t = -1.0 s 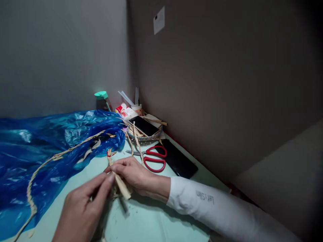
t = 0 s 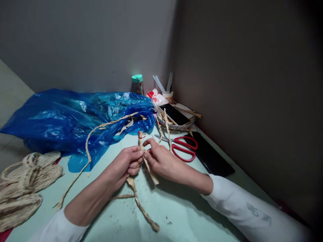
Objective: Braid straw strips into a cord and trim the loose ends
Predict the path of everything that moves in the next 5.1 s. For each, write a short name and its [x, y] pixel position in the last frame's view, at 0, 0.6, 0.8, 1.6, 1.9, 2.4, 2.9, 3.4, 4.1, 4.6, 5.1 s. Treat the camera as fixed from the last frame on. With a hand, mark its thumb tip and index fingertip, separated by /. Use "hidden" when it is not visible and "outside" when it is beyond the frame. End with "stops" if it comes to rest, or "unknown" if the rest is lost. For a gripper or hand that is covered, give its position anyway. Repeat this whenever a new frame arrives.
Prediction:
straight straw strip: [190, 112] [183, 109] [183, 108] [153, 154] [152, 165] [153, 178] [164, 172] [169, 169] [158, 176] [152, 182] [137, 186]
left hand: [147, 153]/[142, 156] [147, 150]/[141, 160] [149, 149]/[140, 159] [145, 149]/[140, 146] [146, 148]/[146, 149] [144, 149]/[146, 150] [145, 151]/[144, 147] [146, 152]/[144, 139] [144, 152]/[143, 139] [145, 154]/[137, 152] [146, 155]/[142, 154]
right hand: [144, 155]/[143, 149] [190, 113]/[188, 114] [190, 114]/[189, 111] [147, 151]/[155, 161] [146, 162]/[153, 174] [147, 148]/[152, 154] [142, 154]/[139, 155] [144, 151]/[139, 147] [146, 153]/[148, 162] [142, 153]/[148, 158] [144, 156]/[150, 161]

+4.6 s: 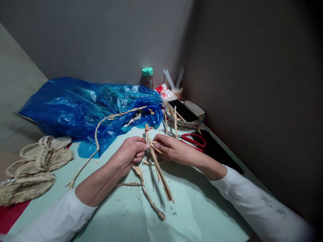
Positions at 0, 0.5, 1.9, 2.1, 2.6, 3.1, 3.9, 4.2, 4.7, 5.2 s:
straight straw strip: [160, 172] [145, 175] hidden hidden hidden hidden hidden hidden hidden hidden
left hand: [154, 145]/[146, 143] [155, 146]/[151, 145] [157, 148]/[153, 151] [156, 148]/[150, 151] [152, 145]/[148, 149] [150, 145]/[147, 150] [151, 147]/[148, 153] [150, 145]/[146, 148] [149, 146]/[149, 149] [150, 150]/[150, 149]
right hand: [152, 144]/[157, 150] [153, 147]/[158, 152] [153, 140]/[159, 150] [152, 142]/[158, 150] [156, 145]/[157, 152] [152, 150]/[156, 155] [149, 159]/[150, 166] [149, 146]/[151, 147] [145, 145]/[152, 158] [152, 148]/[158, 159]

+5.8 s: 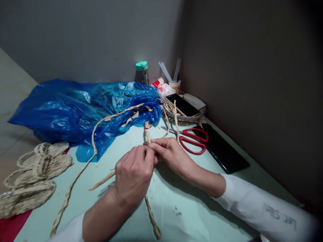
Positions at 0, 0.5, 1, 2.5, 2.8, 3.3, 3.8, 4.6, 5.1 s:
left hand: [150, 150]/[150, 157] [161, 165]/[160, 153] [158, 145]/[153, 150] [153, 146]/[153, 144] [155, 149]/[154, 145] [152, 149]/[149, 149] [159, 161]/[159, 169] [159, 147]/[153, 153] [156, 149]/[152, 157]
right hand: [148, 145]/[152, 158] [150, 140]/[148, 144] [150, 145]/[153, 144] [160, 133]/[155, 132] [150, 146]/[155, 157] [152, 148]/[163, 158] [150, 147]/[147, 154] [160, 155]/[159, 159] [157, 155]/[161, 155]

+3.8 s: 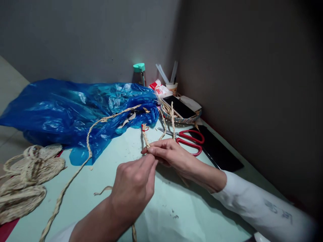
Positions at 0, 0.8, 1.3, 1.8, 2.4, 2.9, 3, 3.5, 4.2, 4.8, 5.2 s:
straw braid with red tie: [147, 145] [147, 144] [146, 146] [147, 150] stops
short twisted straw piece: [134, 232] [134, 232] [134, 232] [151, 163] [160, 125] [165, 125] [167, 126] [169, 137] stops
left hand: [156, 164]/[156, 171] [156, 149]/[150, 155] [153, 152]/[149, 160] [153, 149]/[148, 158] [153, 149]/[149, 159] [152, 149]/[146, 161] [152, 149]/[147, 161] [152, 150]/[147, 161] stops
right hand: [147, 149]/[144, 157] [157, 157]/[156, 161] [154, 157]/[158, 158] unknown

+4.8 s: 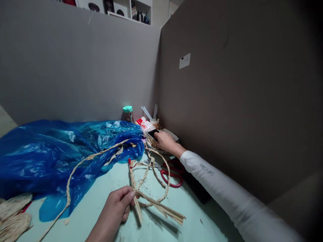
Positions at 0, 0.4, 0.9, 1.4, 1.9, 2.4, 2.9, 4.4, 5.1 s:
crinkled straw strip with curled end: hidden hidden hidden [152, 127] [165, 133] [166, 132] [177, 130] [167, 229] [163, 238]
left hand: [138, 187]/[132, 202] [139, 187]/[132, 201] [139, 187]/[132, 202] [139, 188]/[133, 202] [140, 188]/[133, 202] [140, 188]/[133, 203] [141, 188]/[134, 201] [139, 188]/[138, 194] [140, 190]/[143, 190]
right hand: [154, 142]/[155, 138] [151, 148]/[152, 142] [146, 141]/[146, 136] [147, 131]/[148, 128] [159, 126]/[158, 127] [167, 127]/[168, 127] [171, 127]/[171, 126] [147, 200]/[161, 209] [144, 207]/[155, 216]

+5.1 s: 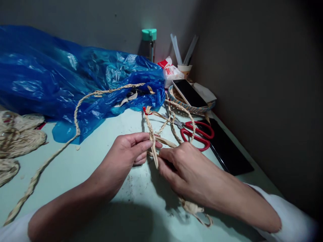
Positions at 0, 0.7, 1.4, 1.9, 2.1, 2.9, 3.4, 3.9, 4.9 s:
straw braid with red tie: [151, 134] [148, 136] [150, 137] [150, 139] [151, 138] [150, 136] [148, 137] [149, 136] [144, 136]
crinkled straw strip with curled end: [179, 196] [163, 184] [158, 185] [161, 194] [168, 203] [170, 184] [167, 186] [175, 181] [169, 145]
left hand: [157, 142]/[159, 143] [155, 144]/[153, 148] [153, 143]/[154, 150] [153, 145]/[151, 157] [156, 145]/[155, 154] [156, 147]/[160, 146] [154, 146]/[153, 148] [154, 146]/[157, 145] [153, 142]/[154, 140]
right hand: [159, 160]/[171, 172] [155, 146]/[157, 136] [158, 142]/[170, 166] [155, 155]/[153, 164] [160, 165]/[153, 155] [150, 142]/[154, 154] [153, 151]/[147, 137] [157, 150]/[148, 133] [165, 157]/[162, 145]

